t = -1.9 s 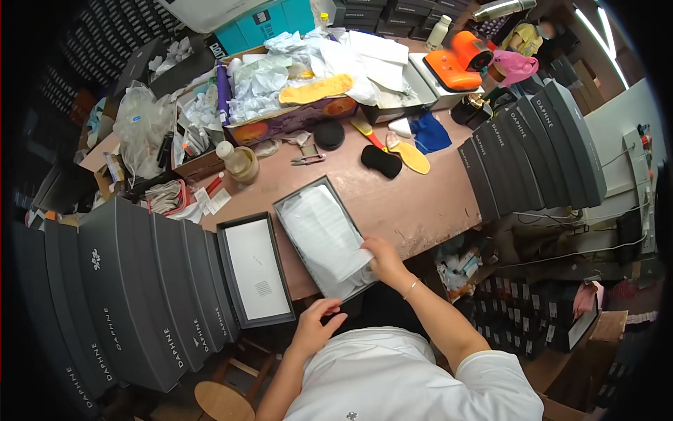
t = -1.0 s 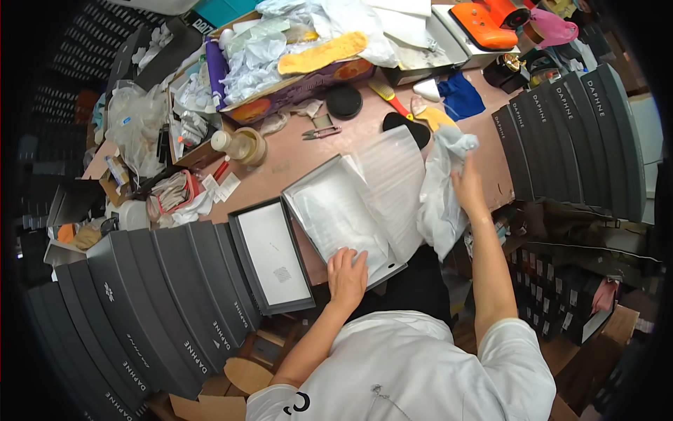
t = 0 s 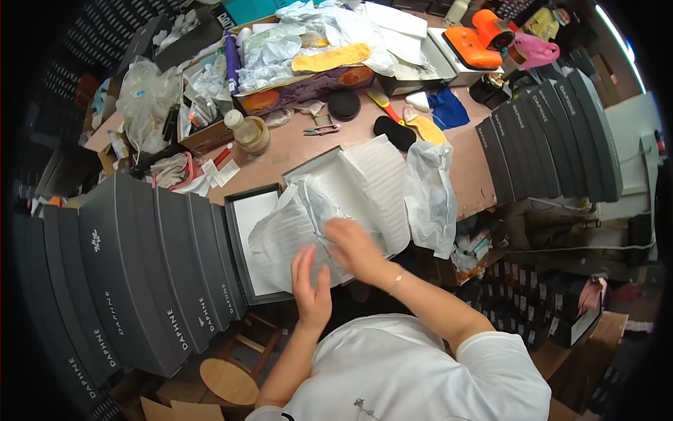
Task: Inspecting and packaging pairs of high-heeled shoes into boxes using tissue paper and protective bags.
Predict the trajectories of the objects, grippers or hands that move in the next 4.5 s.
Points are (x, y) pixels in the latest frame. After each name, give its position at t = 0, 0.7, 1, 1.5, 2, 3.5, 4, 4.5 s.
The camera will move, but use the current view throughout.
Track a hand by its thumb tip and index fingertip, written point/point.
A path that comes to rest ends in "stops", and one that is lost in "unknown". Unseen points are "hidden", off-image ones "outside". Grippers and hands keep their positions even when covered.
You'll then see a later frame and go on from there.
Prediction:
translucent white shoe bag: (324, 216) (324, 216) (324, 216) (275, 246) (292, 257) (254, 220) (244, 221) (244, 221)
black pointed high-heeled shoe: hidden hidden hidden hidden hidden (354, 171) (317, 287) (319, 284)
crumpled tissue paper wad: hidden hidden hidden hidden hidden (378, 191) (317, 254) (309, 255)
left hand: (327, 267)/(316, 248) (280, 225)/(300, 214) (283, 234)/(281, 217) (250, 231)/(263, 219) (253, 231)/(276, 219) (259, 257)/(248, 224) (291, 256)/(327, 258) (285, 263)/(320, 261)
right hand: (332, 250)/(328, 226) (374, 220)/(371, 197) (348, 224)/(360, 191) (334, 264)/(318, 253) (344, 290)/(319, 250) (392, 211)/(391, 208) (329, 262)/(322, 245) (317, 270)/(304, 258)

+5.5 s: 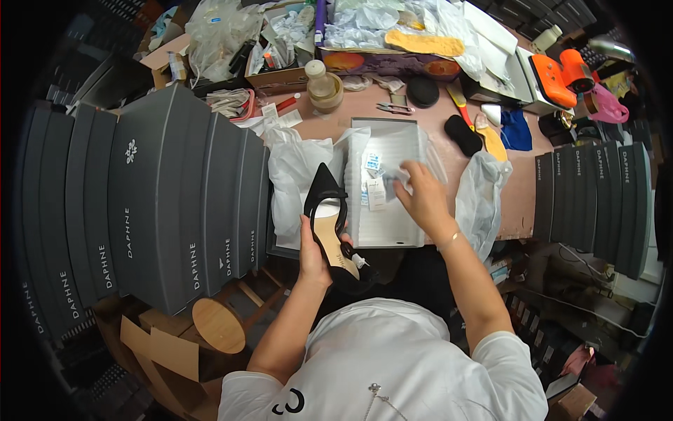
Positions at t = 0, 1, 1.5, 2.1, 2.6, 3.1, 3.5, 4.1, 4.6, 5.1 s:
black pointed high-heeled shoe: (332, 232) (334, 256) (331, 252) (343, 261) (355, 267) (339, 238) (332, 236) (334, 243) (341, 242) (357, 266)
crumpled tissue paper wad: (390, 181) (373, 161) (373, 161) (373, 161) (373, 161) (373, 161) (376, 161) (373, 160) (336, 220) (357, 235)
white toe shaper insert: (327, 207) (387, 170) (387, 170) (387, 170) (383, 168) (332, 223) (329, 222) (330, 223) hidden hidden
left hand: (301, 215)/(340, 217) (300, 249)/(320, 229) (298, 251)/(315, 231) (316, 200)/(327, 193) (335, 264)/(360, 258) (319, 242)/(338, 230) (321, 225)/(343, 229) (317, 236)/(336, 234) (319, 226)/(349, 227) (333, 248)/(362, 253)
right hand: (393, 190)/(398, 174) (298, 239)/(292, 219) (293, 234)/(309, 226) (305, 267)/(331, 235) (393, 178)/(396, 173) (338, 237)/(339, 230) (389, 167)/(392, 161) (370, 171)/(375, 150) (346, 241)/(341, 222) (346, 242)/(356, 194)

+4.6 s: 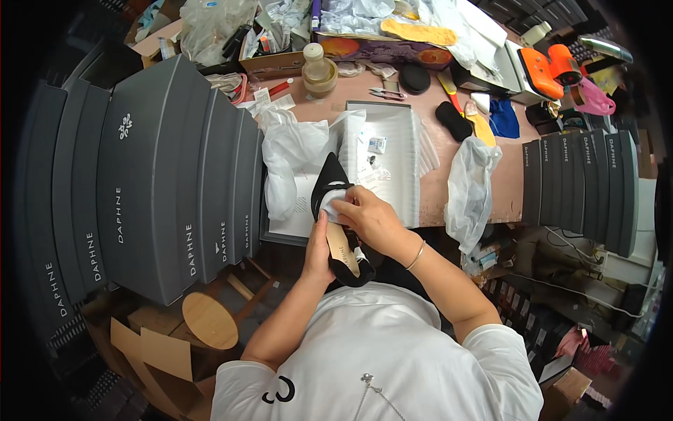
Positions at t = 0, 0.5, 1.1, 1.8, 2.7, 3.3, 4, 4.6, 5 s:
translucent white shoe bag: (471, 193) (471, 193) (467, 191) (325, 212) (401, 166) (431, 173) (373, 163) (384, 157) (384, 157)
black pointed high-heeled shoe: (340, 224) (358, 250) (301, 153) stops
black pointed high-heeled shoe: hidden hidden hidden hidden hidden (332, 140) (318, 141) (390, 194) (376, 194)
crumpled tissue paper wad: (334, 202) (355, 216) (296, 138) stops
left hand: (315, 210)/(345, 211) (330, 231)/(358, 237) (366, 198)/(359, 179) (303, 201)/(319, 191) (325, 96)/(338, 89) (456, 252)/(453, 235) (329, 153)/(309, 131) (339, 202)/(350, 202) (339, 180)/(370, 181)
right hand: (343, 224)/(338, 205) (343, 226)/(353, 177) (472, 201)/(480, 186) (409, 256)/(406, 264) (451, 220)/(447, 198) (428, 168)/(403, 158) (380, 195)/(379, 179) (433, 193)/(400, 175) (391, 213)/(387, 183)

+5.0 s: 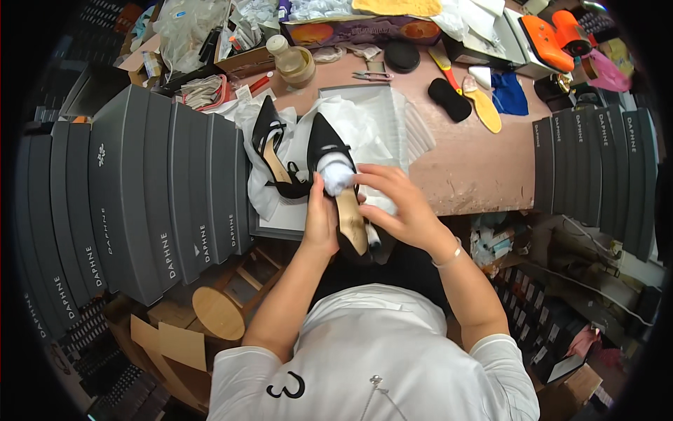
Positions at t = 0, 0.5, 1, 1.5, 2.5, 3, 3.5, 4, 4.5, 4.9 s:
black pointed high-heeled shoe: (344, 189) (341, 211) (326, 224) (332, 247) (313, 269) (321, 263) (340, 263) (340, 244) (331, 224) (339, 235)
crumpled tissue paper wad: (336, 175) (354, 166) (368, 160) stops
white toe shaper insert: (333, 159) (324, 185) (316, 209) (328, 195) (354, 166) (354, 166) (361, 156) (331, 223) (324, 204) hidden
left hand: (312, 174)/(351, 172) (303, 191)/(348, 189) (285, 206)/(329, 192) (304, 224)/(346, 223) (260, 205)/(286, 195) (287, 201)/(299, 198) (308, 231)/(352, 226) (325, 223)/(349, 220) (322, 207)/(354, 215) (326, 213)/(355, 213)
right hand: (366, 209)/(359, 176) (337, 190)/(331, 178) (320, 217)/(326, 197) (340, 234)/(333, 221) (275, 263)/(296, 243) (289, 255)/(293, 242) (372, 167)/(383, 165) (349, 245)/(348, 238) (383, 139)/(374, 121) (325, 194)/(313, 164)

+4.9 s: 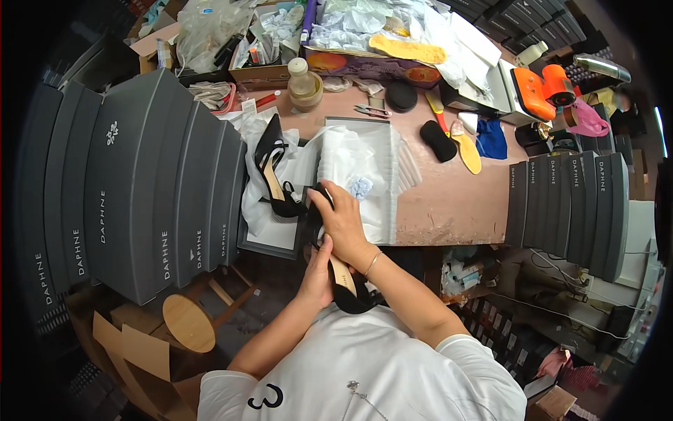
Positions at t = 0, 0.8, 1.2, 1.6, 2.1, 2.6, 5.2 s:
black pointed high-heeled shoe: (274, 169) (274, 169) (274, 169) (274, 169) (273, 175) (298, 202) (335, 185)
black pointed high-heeled shoe: (334, 255) (331, 243) (342, 241) (354, 188) (343, 185) (362, 198) (363, 182)
crumpled tissue paper wad: (361, 187) (322, 222) (339, 221) (356, 173) (343, 168) hidden hidden
black polishing sponge: (437, 141) (437, 141) (437, 141) (437, 141) (437, 141) (437, 141) (403, 97)
left hand: (321, 234)/(345, 237) (313, 225)/(340, 227) (318, 220)/(359, 241) (277, 187)/(270, 175) (264, 190)/(274, 177) (297, 228)/(300, 215) (346, 202)/(344, 201)
right hand: (321, 216)/(316, 187) (323, 230)/(324, 215) (336, 231)/(349, 198) (363, 182)/(372, 162) (350, 196)/(344, 188) (358, 225)/(365, 230) (408, 113)/(400, 93)

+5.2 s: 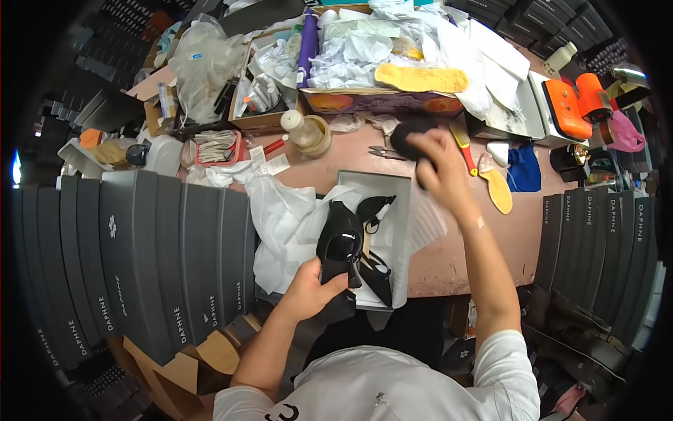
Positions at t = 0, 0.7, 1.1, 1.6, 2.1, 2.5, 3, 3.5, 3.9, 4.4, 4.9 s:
black pointed high-heeled shoe: (340, 256) (305, 264) (294, 253) (294, 253) (294, 253) (294, 253) (300, 231) (294, 308) (301, 312) (292, 243) (292, 243)
black pointed high-heeled shoe: (372, 248) (372, 248) (373, 247) (382, 306) (350, 291) (345, 299) (355, 293) (331, 324) (336, 333) (281, 345) (361, 296)
black polishing sponge: (419, 142) (350, 303) (410, 283) (403, 272) (450, 206) (475, 199) stops
left hand: (350, 276)/(350, 271) (311, 287)/(308, 276) (370, 228)/(373, 231) (385, 319)/(373, 279) (358, 298)/(337, 270) (333, 261)/(339, 255) (314, 253)/(299, 239) (283, 334)/(304, 307) (288, 337)/(309, 312) (285, 300)/(321, 301) (359, 287)/(338, 250)
right hand: (424, 162)/(414, 139) (365, 324)/(354, 301) (423, 298)/(418, 271) (419, 306)/(407, 290) (456, 232)/(452, 218) (356, 313)/(356, 274) (367, 311)/(366, 284) (353, 341)/(349, 302) (352, 347)/(351, 308) (328, 333)/(307, 321) (384, 394)/(387, 320)

